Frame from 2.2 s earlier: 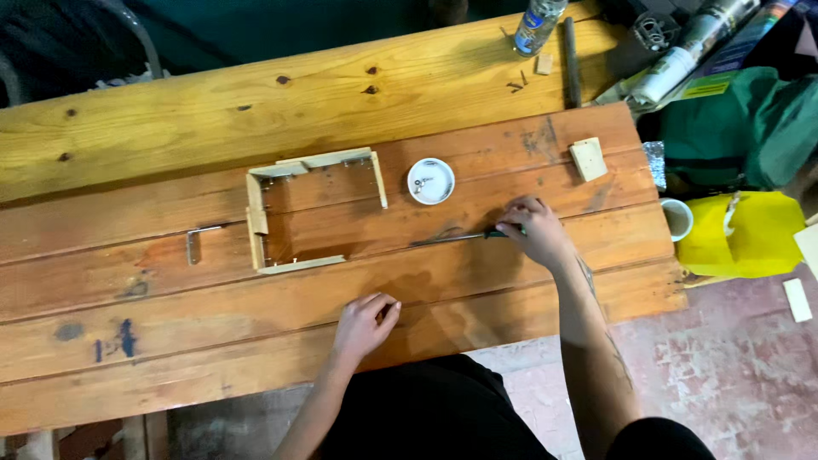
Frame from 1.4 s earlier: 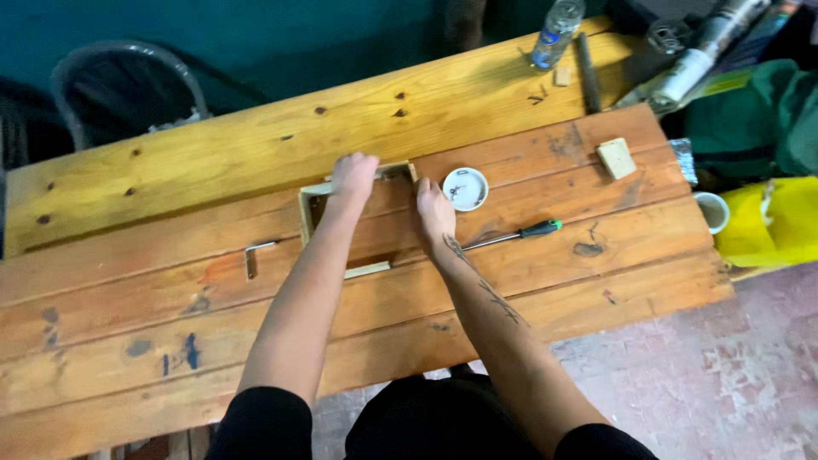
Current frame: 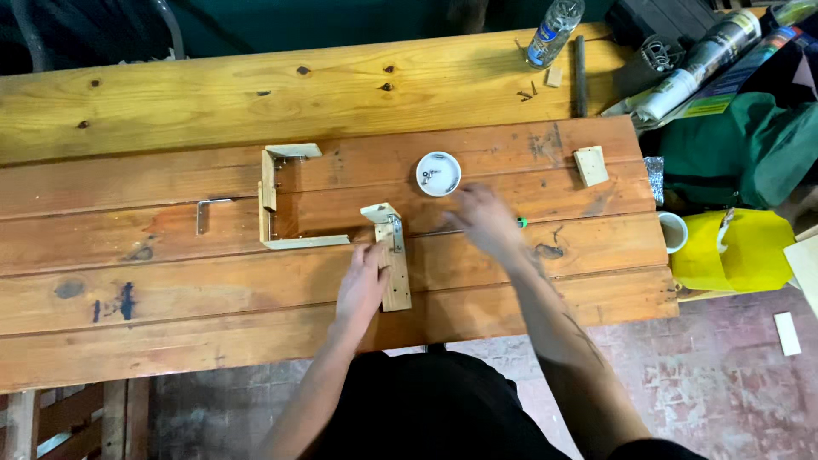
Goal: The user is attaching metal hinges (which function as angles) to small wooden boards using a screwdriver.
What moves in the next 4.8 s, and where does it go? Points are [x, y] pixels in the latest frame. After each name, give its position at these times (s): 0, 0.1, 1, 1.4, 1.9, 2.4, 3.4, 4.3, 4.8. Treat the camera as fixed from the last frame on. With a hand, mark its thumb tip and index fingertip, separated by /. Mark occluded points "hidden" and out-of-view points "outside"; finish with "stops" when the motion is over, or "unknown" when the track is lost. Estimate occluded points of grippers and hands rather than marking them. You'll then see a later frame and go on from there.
green and black screwdriver: [514, 224] [483, 227] [412, 230] [395, 222] [380, 215] [368, 225] hidden [383, 223] [375, 224]
long wooden board with holes: [394, 271] [395, 269] [396, 274] [395, 274] [396, 275] [396, 277] [394, 296] [395, 281] [395, 280]
left hand: [389, 270]/[383, 245] [390, 266]/[398, 240] [403, 254]/[398, 247] stops
right hand: [446, 215]/[453, 196] [483, 234]/[490, 206] [421, 246]/[425, 217] [407, 234]/[412, 219] [396, 229]/[415, 218] [406, 239]/[396, 241] [380, 252]/[382, 260] [394, 237]/[384, 246] [390, 239]/[371, 225]

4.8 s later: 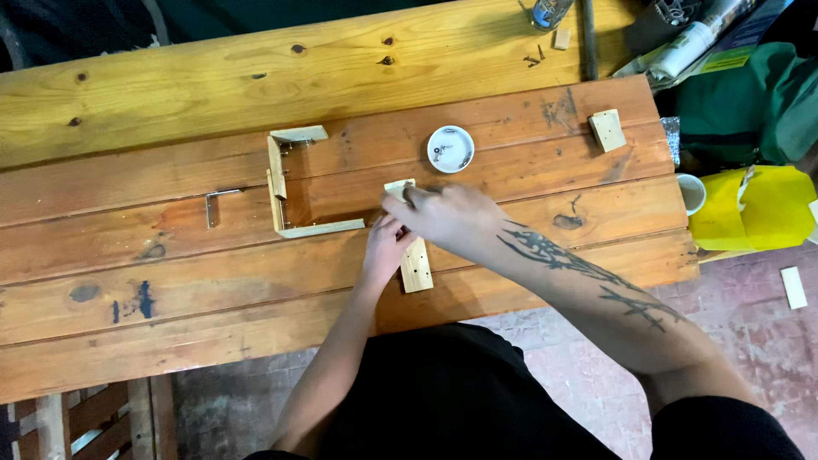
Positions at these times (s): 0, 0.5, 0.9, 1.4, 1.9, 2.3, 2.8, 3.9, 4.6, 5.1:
green and black screwdriver: [409, 198] [413, 202] [415, 198] [417, 203] [432, 207] [522, 219] [507, 232] [501, 241] [455, 198] [451, 196]
left hand: [418, 234]/[409, 230] [418, 234]/[412, 229] [418, 235]/[408, 234] [419, 235]/[408, 232] [424, 232]/[418, 228] [430, 232]/[413, 234] [418, 227]/[410, 234] [417, 220]/[413, 206] stops
right hand: [416, 214]/[397, 201] [416, 233]/[415, 218] [433, 217]/[420, 213] [432, 236]/[406, 222] [450, 224]/[430, 217] [524, 231]/[533, 215] [419, 243]/[428, 227] [502, 255]/[507, 239] [441, 200]/[452, 188] [437, 200]/[449, 189]

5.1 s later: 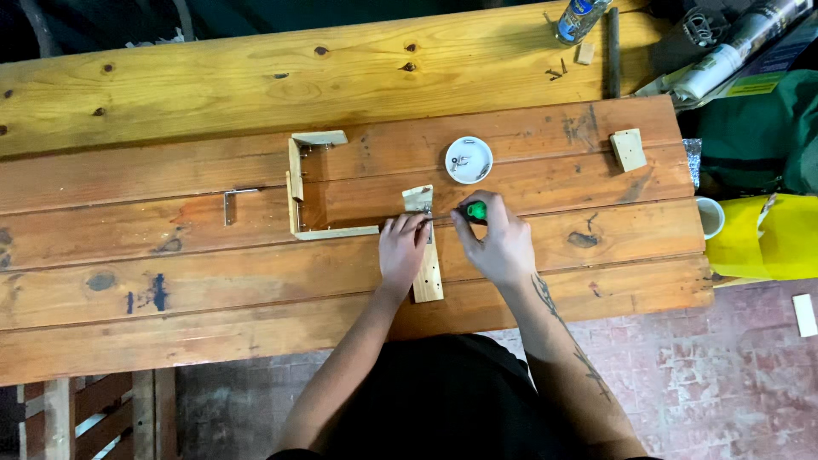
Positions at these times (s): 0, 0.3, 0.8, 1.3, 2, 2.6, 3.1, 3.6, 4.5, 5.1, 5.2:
green and black screwdriver: [468, 212] [449, 200] hidden hidden [431, 196] [432, 201] [432, 205] [439, 204] [531, 257] stops
long wooden board with holes: [427, 264] [427, 267] [425, 265] [423, 275] [423, 283] [422, 280] [422, 279] [424, 281] [429, 266] stops
left hand: [428, 224]/[427, 220] [437, 231]/[426, 218] [431, 231]/[422, 219] [424, 227]/[422, 224] [424, 229]/[425, 222] [420, 227]/[422, 229] [419, 232]/[420, 226] [424, 230]/[425, 223] [432, 226]/[427, 220] [425, 238]/[414, 215] [425, 240]/[415, 219]
right hand: [453, 214]/[466, 204] [432, 195]/[468, 207] [433, 214]/[431, 217] [419, 226]/[424, 224] [425, 217]/[426, 213] [415, 212]/[426, 219] [439, 216]/[431, 215] [444, 225]/[432, 214] [460, 239]/[467, 233] [430, 227]/[429, 228] [434, 227]/[433, 229]

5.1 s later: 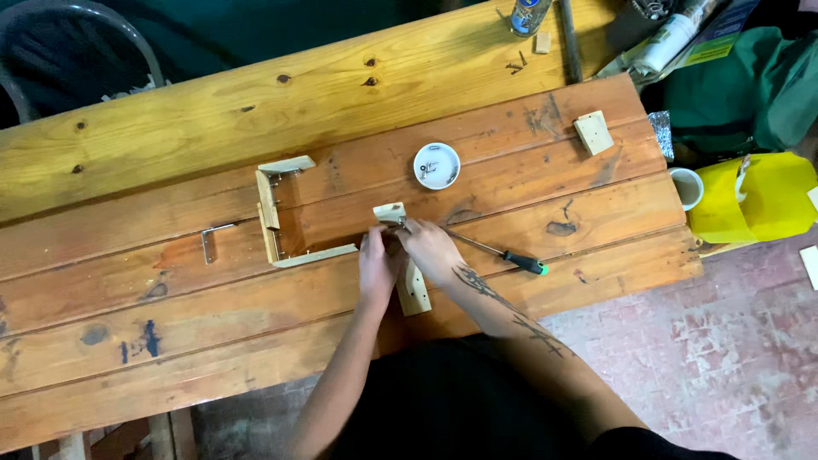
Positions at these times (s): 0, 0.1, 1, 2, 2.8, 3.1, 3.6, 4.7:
long wooden board with holes: [412, 280] [411, 280] [404, 280] [405, 261] [515, 164] [534, 146] [544, 139] [549, 142]
short wooden piece with metal angle: [390, 213] [390, 214] [393, 217] [341, 274] [373, 272] [367, 270] [388, 269] [403, 262]
left hand: [404, 251]/[388, 230] [405, 253]/[390, 234] [412, 248]/[379, 243] [356, 274]/[327, 261] [393, 279]/[370, 259] [392, 274]/[370, 265] [411, 279]/[376, 245] [417, 264]/[398, 232]
right hand: [406, 240]/[406, 241] [409, 240]/[408, 242] [436, 200]/[436, 192] [392, 288]/[413, 270] [508, 189]/[520, 188] [534, 162]/[543, 165] [547, 167]/[547, 160] [574, 146]/[597, 129]

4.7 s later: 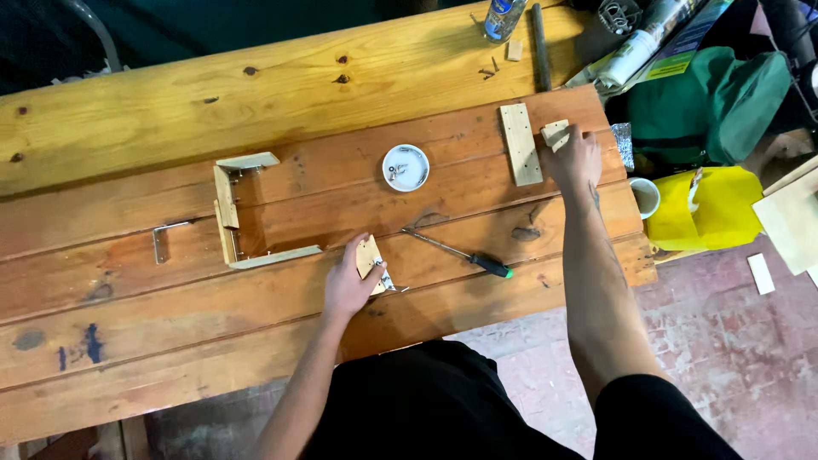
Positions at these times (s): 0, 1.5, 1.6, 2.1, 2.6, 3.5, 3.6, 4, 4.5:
green and black screwdriver: [470, 258] [459, 253] [468, 243] [408, 239] [405, 232] hidden hidden hidden hidden
left hand: [385, 264]/[367, 231] [388, 262]/[369, 227] [388, 261]/[370, 227] [384, 257]/[385, 229] [384, 254]/[387, 225] [383, 255]/[385, 235] stops
right hand: [544, 150]/[566, 135] [472, 267]/[478, 246] [460, 254]/[475, 232] [394, 243]/[404, 226] [390, 233]/[405, 219] [380, 254]/[361, 258] [356, 274]/[352, 236] [372, 241]/[360, 224] [368, 258]/[357, 242]

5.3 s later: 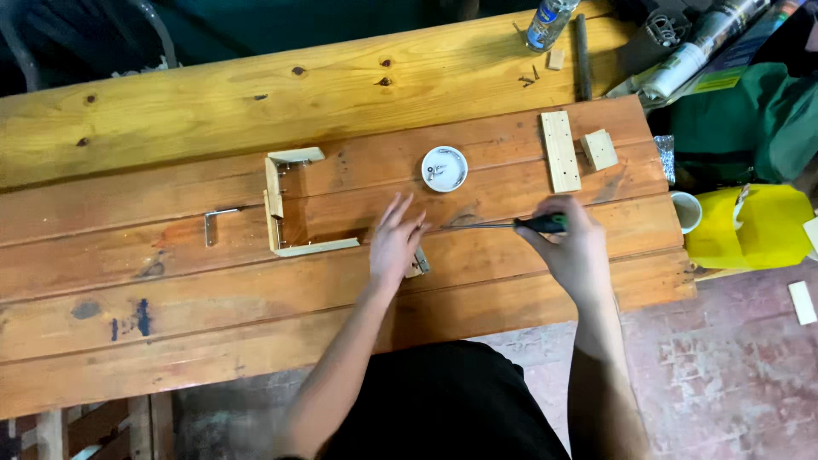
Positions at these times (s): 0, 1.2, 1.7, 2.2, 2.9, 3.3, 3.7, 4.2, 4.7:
green and black screwdriver: [519, 224] [491, 221] [446, 214] [445, 207] hidden hidden hidden [426, 209] hidden
short wooden piece with metal angle: [417, 262] [422, 248] [429, 240] stops
left hand: [427, 226]/[427, 211] [432, 267]/[420, 235] [429, 241]/[419, 231] stops
right hand: [516, 230]/[539, 212] [474, 225]/[499, 201] [433, 216]/[449, 203] [434, 214]/[440, 196] [444, 214]/[436, 218] [433, 243]/[431, 223] [440, 231]/[422, 231] [452, 224]/[431, 219] [440, 241]/[427, 223]

